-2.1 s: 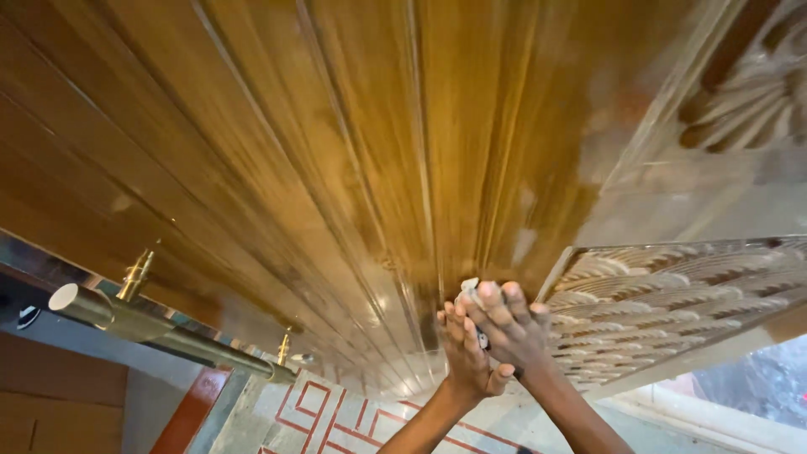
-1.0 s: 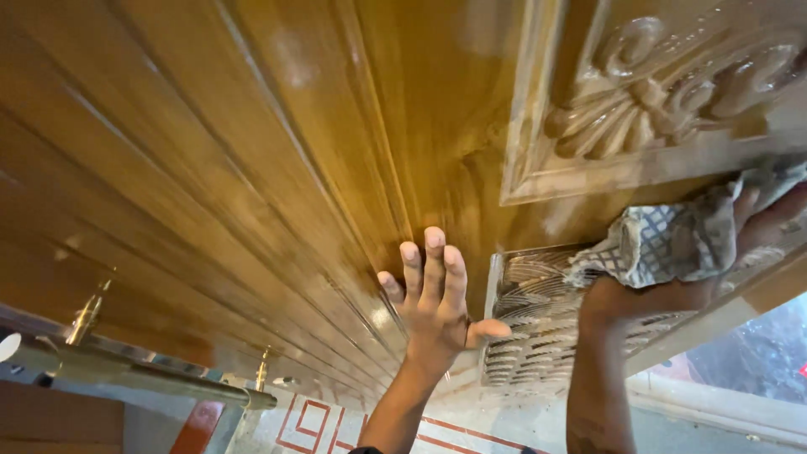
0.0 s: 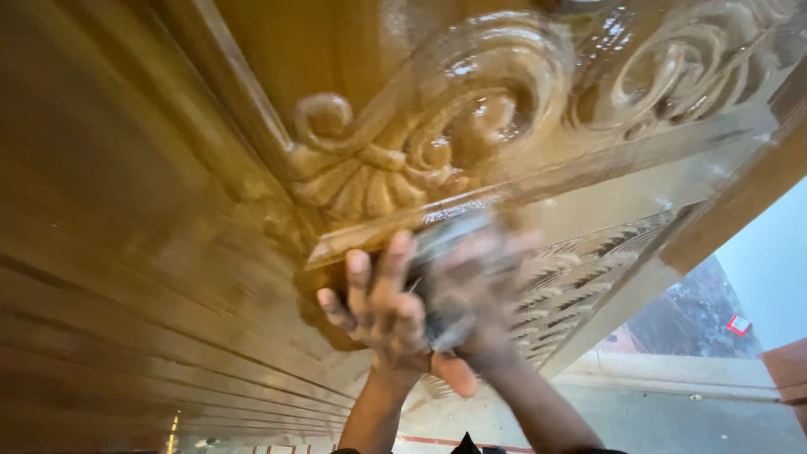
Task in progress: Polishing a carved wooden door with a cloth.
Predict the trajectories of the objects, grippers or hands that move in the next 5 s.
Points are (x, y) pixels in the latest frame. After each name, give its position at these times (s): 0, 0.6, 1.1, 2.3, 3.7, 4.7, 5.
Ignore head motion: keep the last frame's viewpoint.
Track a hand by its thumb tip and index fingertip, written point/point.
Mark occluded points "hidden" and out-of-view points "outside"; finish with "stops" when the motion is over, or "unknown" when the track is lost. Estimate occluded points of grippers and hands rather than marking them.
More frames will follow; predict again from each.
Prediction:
checkered polishing cloth: (449, 271) (674, 219) (772, 211) (559, 319) (480, 270) (415, 339) (376, 307)
left hand: (466, 389)/(401, 292) (552, 296)/(487, 230) (539, 281)/(487, 249) (554, 320)/(543, 290) (499, 315)/(492, 292) (403, 371)/(395, 361) (371, 351)/(359, 335)
right hand: (432, 297)/(443, 257) (666, 229)/(722, 210) (767, 197)/outside (546, 325)/(567, 310) (455, 312)/(466, 275) (415, 357)/(411, 335) (383, 333)/(375, 311)

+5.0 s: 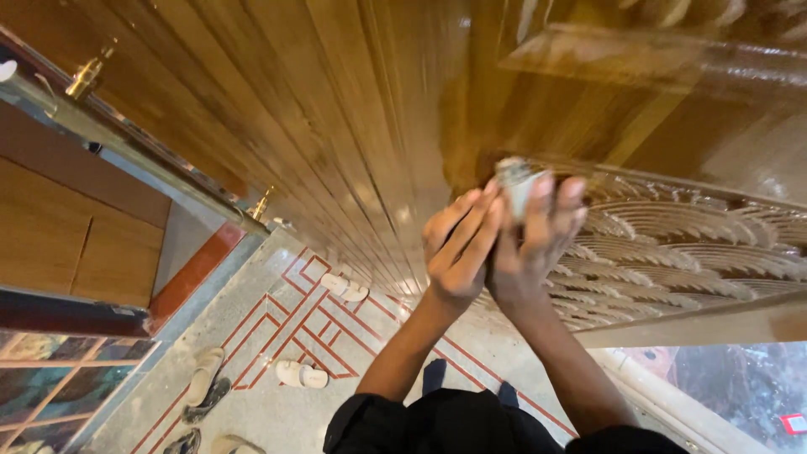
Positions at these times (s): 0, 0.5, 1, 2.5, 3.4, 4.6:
checkered polishing cloth: (520, 187) (519, 197) (463, 244) (806, 278) (717, 253) outside
left hand: (497, 223)/(496, 202) (485, 221)/(476, 214) (470, 271)/(469, 258) (587, 251)/(577, 197) (598, 248)/(591, 194) (645, 254)/(620, 209)
right hand: (501, 215)/(509, 190) (500, 211)/(524, 195) (471, 267)/(468, 249) (757, 289)/outside (726, 253)/(763, 226) outside

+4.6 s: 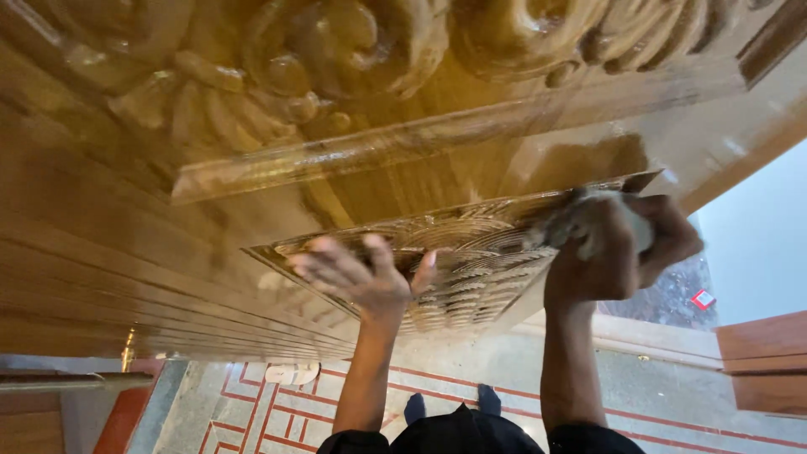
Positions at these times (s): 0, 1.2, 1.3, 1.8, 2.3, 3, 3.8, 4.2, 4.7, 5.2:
checkered polishing cloth: (590, 223) (535, 273) (540, 276) (392, 255) (263, 296) (344, 335) (440, 311) (505, 287) (445, 315) (459, 290)
left hand: (433, 256)/(368, 240) (418, 275)/(369, 268) (411, 280)/(363, 266) (391, 321)/(355, 293) (301, 399)/(257, 347) (342, 356)/(341, 336) (413, 333)/(362, 324) (437, 305)/(400, 288) (418, 297)/(401, 274) (436, 295)/(423, 267)
right hand: (595, 198)/(597, 201) (538, 271)/(560, 263) (545, 273)/(570, 258) (390, 275)/(402, 229) (270, 302)/(250, 274) (350, 346)/(339, 319) (452, 307)/(462, 295) (512, 282)/(536, 276) (455, 317)/(451, 276) (454, 298)/(459, 267)

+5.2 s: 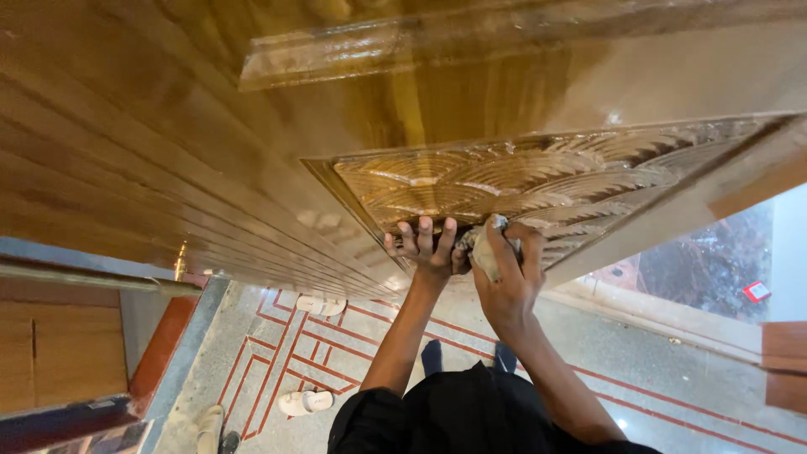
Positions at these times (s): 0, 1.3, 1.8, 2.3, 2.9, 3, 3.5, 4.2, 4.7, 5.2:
checkered polishing cloth: (485, 246) (479, 253) (466, 239) (539, 224) (552, 228) (554, 228) (498, 231) (438, 238) (373, 219) (397, 225)
left hand: (459, 249)/(451, 219) (434, 235)/(426, 224) (435, 245)/(420, 212) (493, 214)/(424, 227) (502, 224)/(423, 209) (506, 224)/(423, 210) (488, 239)/(455, 220) (418, 226)/(388, 209) (384, 260)/(349, 240) (434, 271)/(400, 243)
right hand: (478, 253)/(490, 223) (477, 258)/(488, 230) (466, 254)/(470, 224) (548, 228)/(568, 195) (566, 232)/(570, 201) (570, 227)/(591, 194) (509, 241)/(516, 203) (455, 231)/(462, 194) (389, 217)/(405, 182) (408, 228)/(409, 196)

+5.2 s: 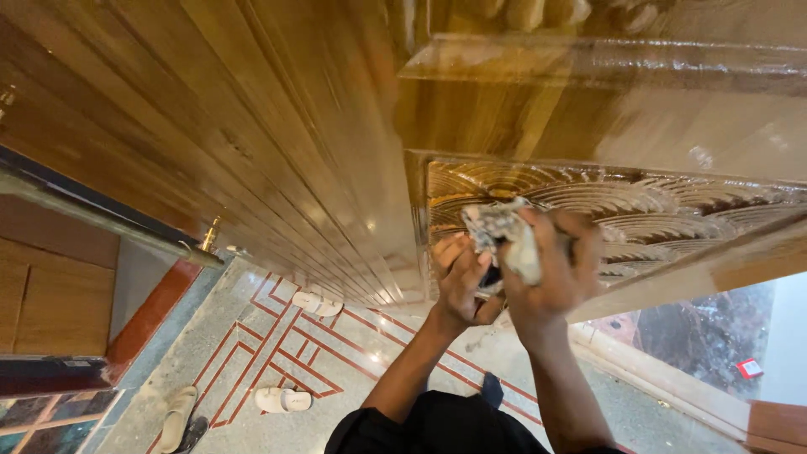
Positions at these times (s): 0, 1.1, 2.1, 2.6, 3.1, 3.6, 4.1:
checkered polishing cloth: (502, 236) (650, 249) (688, 247) (701, 274) (569, 295) (548, 285) (548, 298)
left hand: (506, 288)/(485, 254) (565, 243)/(536, 205) (557, 240)/(543, 219) (541, 248)/(538, 229) (514, 295)/(521, 282) (533, 292)/(533, 260) (527, 292)/(529, 268)
right hand: (507, 241)/(527, 210) (683, 254)/(731, 217) (710, 250)/(752, 218) (698, 263)/(798, 265) (571, 294)/(598, 283) (542, 283)/(559, 261) (543, 287)/(550, 262)

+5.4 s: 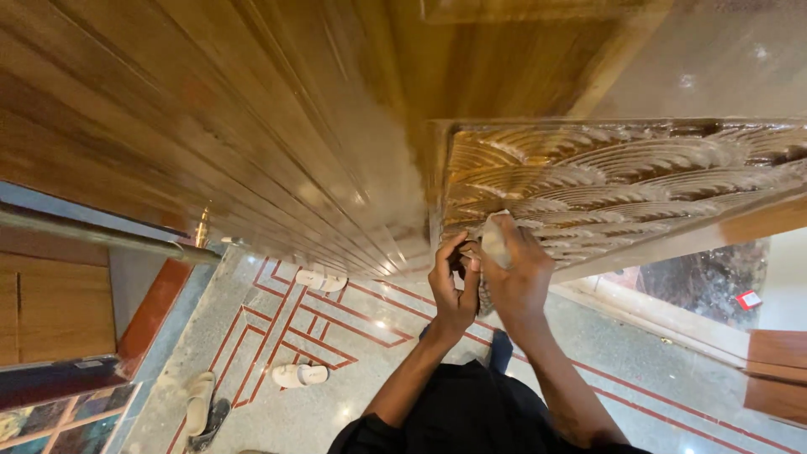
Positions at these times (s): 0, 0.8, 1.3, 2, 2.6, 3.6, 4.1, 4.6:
checkered polishing cloth: (489, 246) (553, 266) (623, 260) (633, 267) (594, 243) (586, 262) (604, 270) (596, 267)
left hand: (475, 260)/(463, 234) (509, 249)/(494, 223) (538, 249)/(526, 231) (611, 225)/(609, 210) (546, 233)/(532, 220) (527, 257)/(491, 226) (555, 247)/(491, 228) (551, 242)/(490, 226)
right hand: (478, 245)/(498, 214) (549, 252)/(565, 233) (632, 246)/(654, 219) (645, 247)/(656, 224) (589, 241)/(608, 211) (590, 250)/(610, 232) (608, 258)/(623, 238) (594, 257)/(610, 237)

